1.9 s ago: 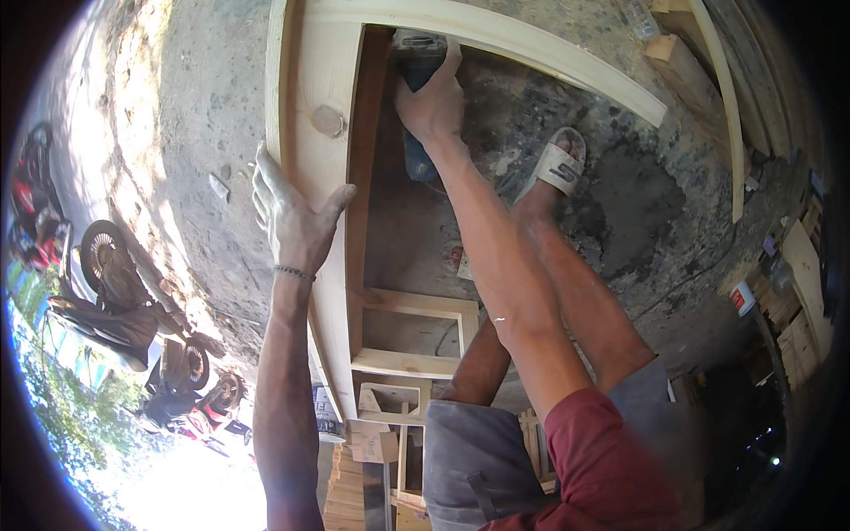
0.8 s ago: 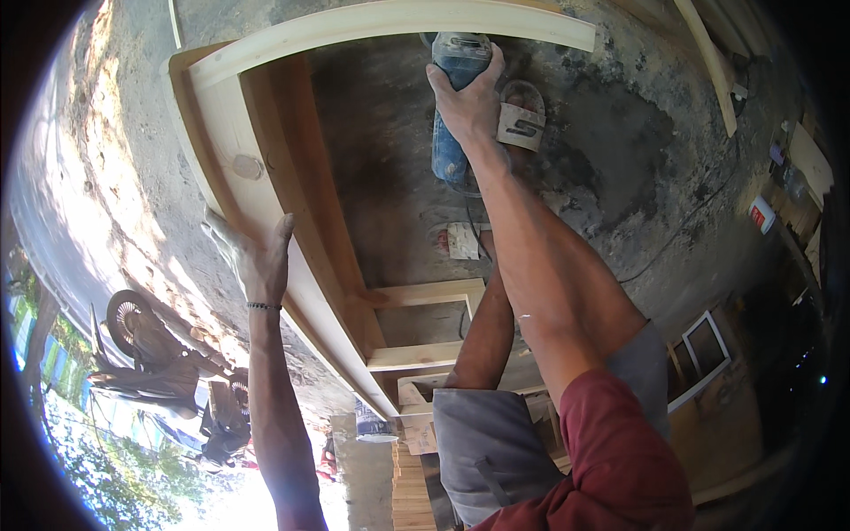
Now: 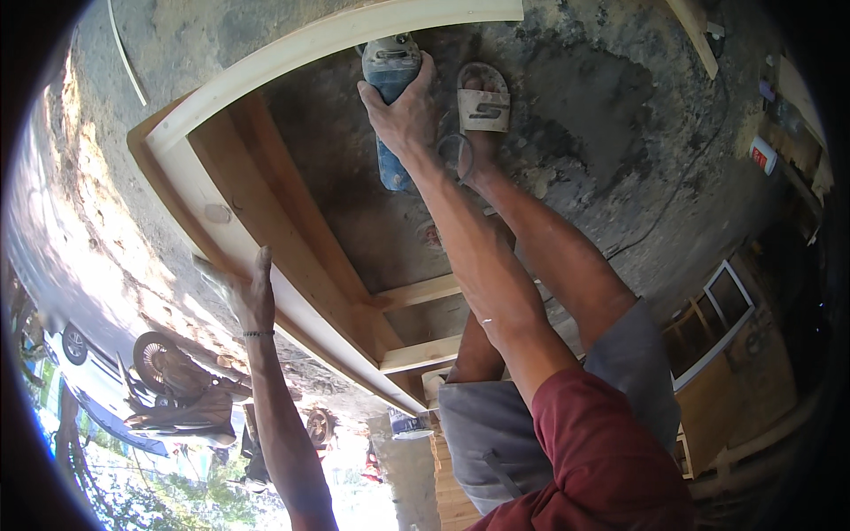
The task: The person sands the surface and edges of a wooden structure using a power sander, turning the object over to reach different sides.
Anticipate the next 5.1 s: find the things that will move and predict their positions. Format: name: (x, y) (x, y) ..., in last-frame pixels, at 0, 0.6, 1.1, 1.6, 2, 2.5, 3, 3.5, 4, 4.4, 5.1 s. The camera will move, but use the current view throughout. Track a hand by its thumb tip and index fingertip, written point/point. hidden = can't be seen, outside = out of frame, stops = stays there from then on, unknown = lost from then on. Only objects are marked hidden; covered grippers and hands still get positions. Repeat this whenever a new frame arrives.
blue angle grinder with sanding disc: (392, 96) (391, 82) (351, 106) (331, 116) (392, 91) (333, 106) (423, 132) (402, 272) (420, 296) (419, 296) (450, 289)
long pale wooden bench: (292, 285) (293, 285) (294, 284) (299, 292) (294, 283) (295, 292) (285, 341) (374, 316) (350, 333) (348, 333) (353, 350)
left hand: (266, 247)/(193, 258) (268, 246)/(192, 258) (270, 246)/(194, 259) (273, 243)/(196, 254) (277, 240)/(199, 251) (276, 237)/(197, 246) (268, 266)/(208, 288) (467, 341)/(471, 330) (456, 344)/(465, 326) stops
right hand: (363, 89)/(424, 60) (362, 61)/(427, 34) (321, 96)/(383, 56) (299, 117)/(339, 57) (353, 80)/(414, 31) (304, 106)/(349, 46) (401, 139)/(422, 78) (423, 282)/(372, 261) (435, 295)/(399, 297) (435, 294)/(401, 298) (465, 287)/(433, 292)

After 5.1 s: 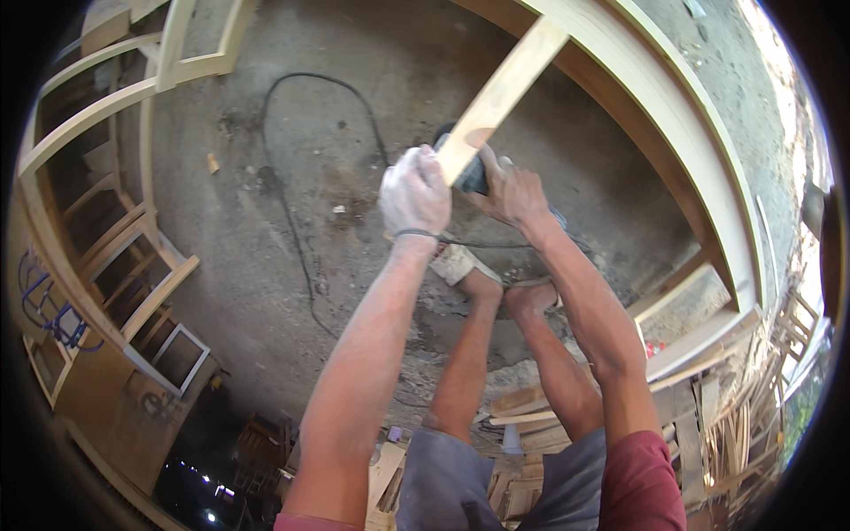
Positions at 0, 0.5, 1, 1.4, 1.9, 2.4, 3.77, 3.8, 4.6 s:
blue angle grinder with sanding disc: (475, 173) (474, 157) (483, 157) (528, 107) (530, 88) (529, 105) (484, 183) stops
long pale wooden bench: (578, 27) (570, 11) (599, 53) (579, 61) (534, 25) (532, 20) (522, 29) stops
right hand: (468, 194)/(481, 142) (468, 176)/(483, 127) (473, 178)/(493, 129) (514, 130)/(549, 90) (515, 104)/(554, 62) (510, 128)/(552, 94) (471, 200)/(493, 155) (470, 200)/(491, 156) (468, 206)/(493, 159)

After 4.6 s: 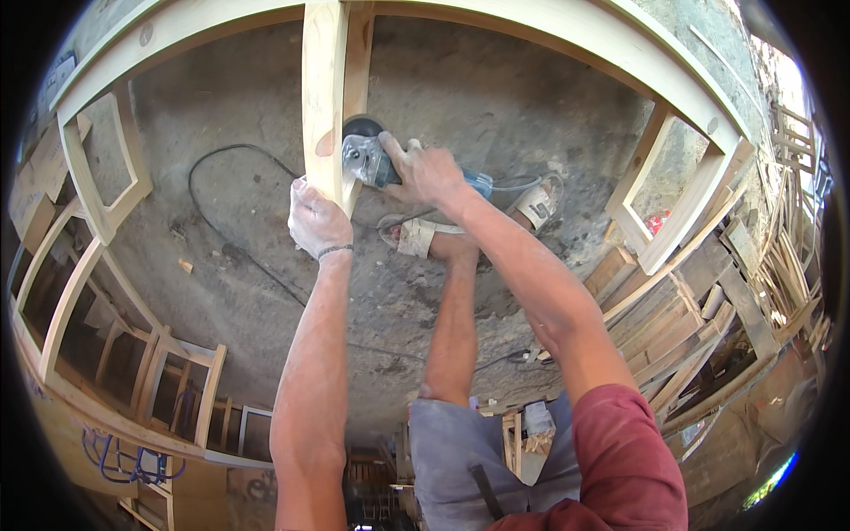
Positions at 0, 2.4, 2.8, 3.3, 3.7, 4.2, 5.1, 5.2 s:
blue angle grinder with sanding disc: (388, 165) (735, 169) (737, 181) (736, 179) (736, 184) (704, 134) outside (550, 21)
long pale wooden bench: (332, 13) (421, 40) (417, 41) (414, 36) (427, 42) (387, 44) (356, 13) (356, 13)
left hand: (299, 181)/(312, 180) (266, 74)/(278, 105) (251, 82)/(263, 106) (252, 83)/(259, 103) (257, 80)/(265, 105) (266, 82)/(272, 106) (458, 171)/(428, 121) (497, 172)/(478, 110)
right hand: (388, 189)/(386, 135) (735, 156)/(753, 167) (735, 166)/(749, 172) (735, 165)/(749, 175) (739, 167)/(748, 182) (693, 128)/(721, 135) (398, 11)/outside (505, 26)/(595, 21)

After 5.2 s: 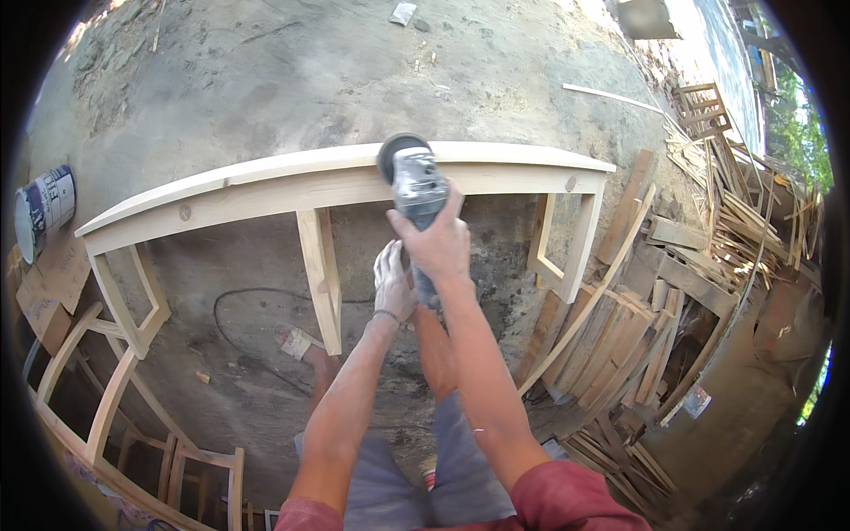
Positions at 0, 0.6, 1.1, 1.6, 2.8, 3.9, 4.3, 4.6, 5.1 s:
blue angle grinder with sanding disc: (420, 199) (554, 204) (340, 216) (212, 217) (178, 236) (126, 244) (146, 250) (136, 252) (95, 249)
left hand: (422, 278)/(402, 243) (435, 344)/(435, 327) (442, 325)/(442, 311) (313, 418)/(310, 421) (138, 325)/(114, 320) (153, 312)/(131, 300) (148, 313)/(128, 300) (124, 289)/(128, 276) (90, 259)/(107, 261)
right hand: (396, 215)/(447, 182) (543, 191)/(574, 189) (324, 238)/(365, 188) (200, 234)/(229, 180) (166, 253)/(191, 208) (120, 264)/(137, 225) (135, 262)/(159, 230) (125, 258)/(147, 231) (86, 263)/(98, 233)

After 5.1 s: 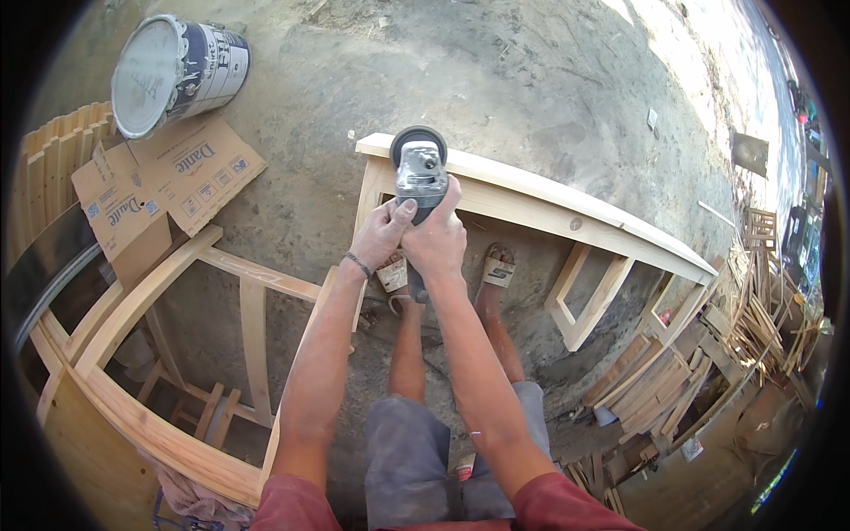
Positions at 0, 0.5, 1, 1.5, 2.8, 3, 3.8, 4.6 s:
blue angle grinder with sanding disc: (421, 192) (373, 192) (470, 219) (362, 182) (621, 257) (632, 266) (623, 345) (589, 410)
left hand: (409, 202)/(413, 213) (361, 201)/(377, 210) (464, 227)/(441, 243) (353, 194)/(374, 208) (622, 266)/(597, 276) (633, 274)/(609, 282) (464, 279)/(450, 283) (601, 194)/(575, 212)
right hand: (398, 205)/(450, 180) (359, 212)/(408, 174) (446, 225)/(498, 206) (351, 206)/(399, 166) (613, 263)/(634, 256) (626, 269)/(647, 263) (622, 352)/(628, 334) (593, 411)/(589, 400)

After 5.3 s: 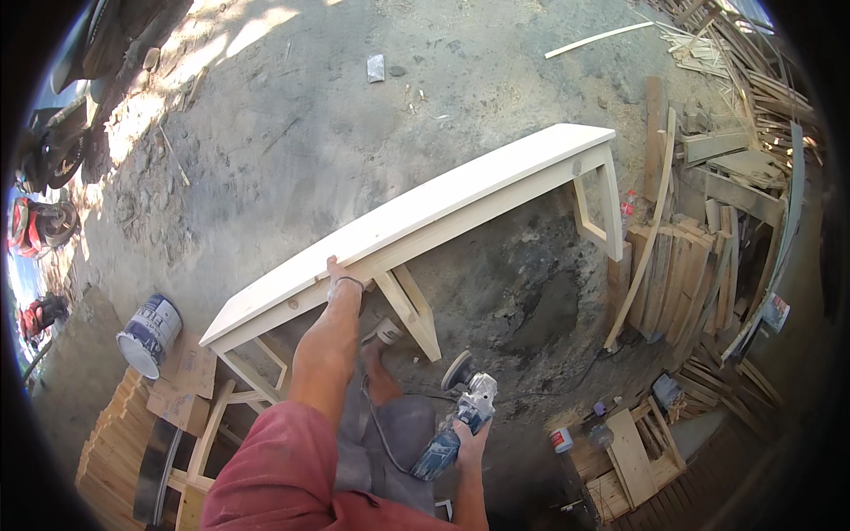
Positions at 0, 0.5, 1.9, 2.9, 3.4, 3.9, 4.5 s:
blue angle grinder with sanding disc: (461, 418) (499, 455) (524, 451) (484, 462) (483, 456) (491, 460) (562, 407)
long pale wooden bench: (385, 246) (387, 228) (420, 352) (433, 352) (438, 325) (476, 299) (476, 299)
left hand: (331, 256)/(349, 253) (295, 283)/(301, 270) (389, 406)/(386, 399) (409, 337)/(413, 322) (389, 339)/(382, 313) (466, 489)/(461, 474) (552, 447)/(539, 423)
right hand: (456, 423)/(478, 404) (495, 460)/(512, 438) (520, 455)/(534, 436) (473, 468)/(497, 447) (477, 464)/(494, 443) (501, 472)/(503, 450) (577, 405)/(561, 397)

